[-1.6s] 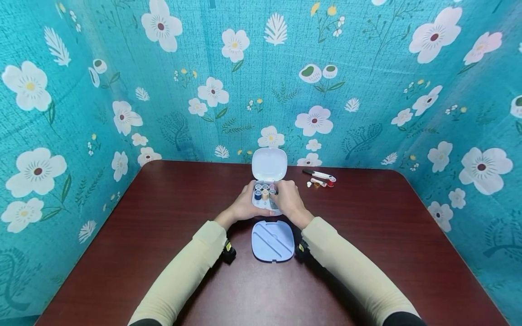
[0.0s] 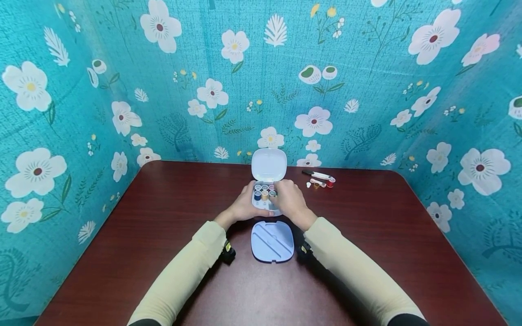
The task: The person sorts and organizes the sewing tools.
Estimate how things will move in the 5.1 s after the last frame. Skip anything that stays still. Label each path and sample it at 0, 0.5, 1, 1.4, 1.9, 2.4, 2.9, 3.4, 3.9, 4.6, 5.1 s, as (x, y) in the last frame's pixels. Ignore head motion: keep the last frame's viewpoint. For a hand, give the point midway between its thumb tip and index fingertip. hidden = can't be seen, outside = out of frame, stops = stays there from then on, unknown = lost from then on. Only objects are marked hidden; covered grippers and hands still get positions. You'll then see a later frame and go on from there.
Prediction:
right hand: (276, 194) (285, 196) (300, 193) (311, 193) (325, 192) (336, 189) (340, 185) (338, 181) (336, 181) (335, 181) (329, 184)

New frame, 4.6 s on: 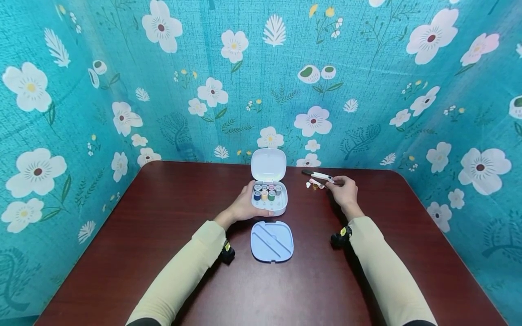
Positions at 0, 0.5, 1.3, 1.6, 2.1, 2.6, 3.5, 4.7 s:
red thread spool: (329, 184) (322, 187) (304, 189) (299, 188) (291, 186) (283, 189) (279, 193) (278, 195)
right hand: (335, 181) (328, 184) (310, 184) (304, 184) (294, 184) (289, 188) (282, 193) (281, 193)

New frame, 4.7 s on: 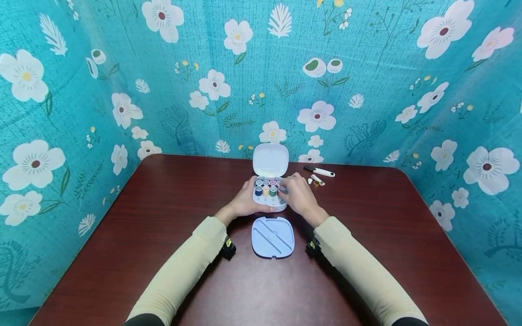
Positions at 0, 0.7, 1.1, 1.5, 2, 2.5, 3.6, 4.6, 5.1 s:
right hand: (284, 190) (284, 190) (287, 191) (290, 192) (291, 198) (287, 209) (273, 234) stops

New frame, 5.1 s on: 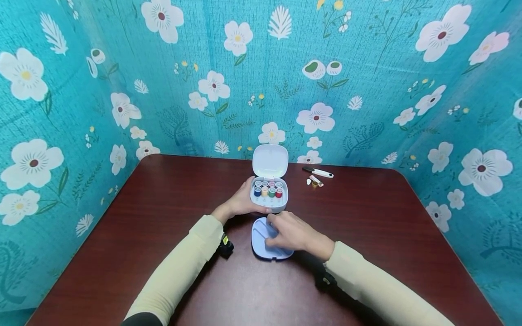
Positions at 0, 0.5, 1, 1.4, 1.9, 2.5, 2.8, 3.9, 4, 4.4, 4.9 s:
light blue insert tray: (273, 238) (277, 231) (282, 212) (280, 199) (277, 185) (271, 186) (270, 187) (270, 190) stops
right hand: (270, 235) (277, 229) (282, 209) (281, 194) (280, 180) (273, 181) (271, 181) (271, 187) stops

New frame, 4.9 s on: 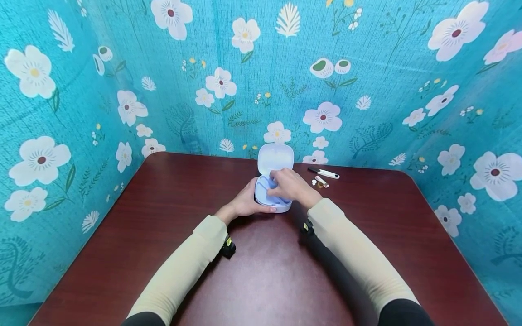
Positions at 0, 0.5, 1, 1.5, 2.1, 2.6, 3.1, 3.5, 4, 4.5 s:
left hand: (273, 193) (273, 193) (274, 194) (274, 194) (262, 173) (266, 164) (267, 170) (267, 173) (272, 186) (273, 191)
right hand: (274, 187) (273, 188) (276, 188) (298, 173) (297, 161) (298, 160) (314, 162) (327, 165) (331, 171) (328, 174)

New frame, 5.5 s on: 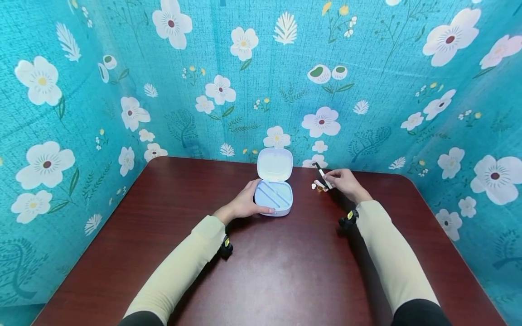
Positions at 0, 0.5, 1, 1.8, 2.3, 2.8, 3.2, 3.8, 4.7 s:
white thread snips with black tip: (324, 177) (318, 176) (305, 184) (284, 191) (277, 194) (272, 193) stops
right hand: (329, 177) (326, 177) (311, 184) (293, 192) (286, 195) (283, 196) (281, 196) stops

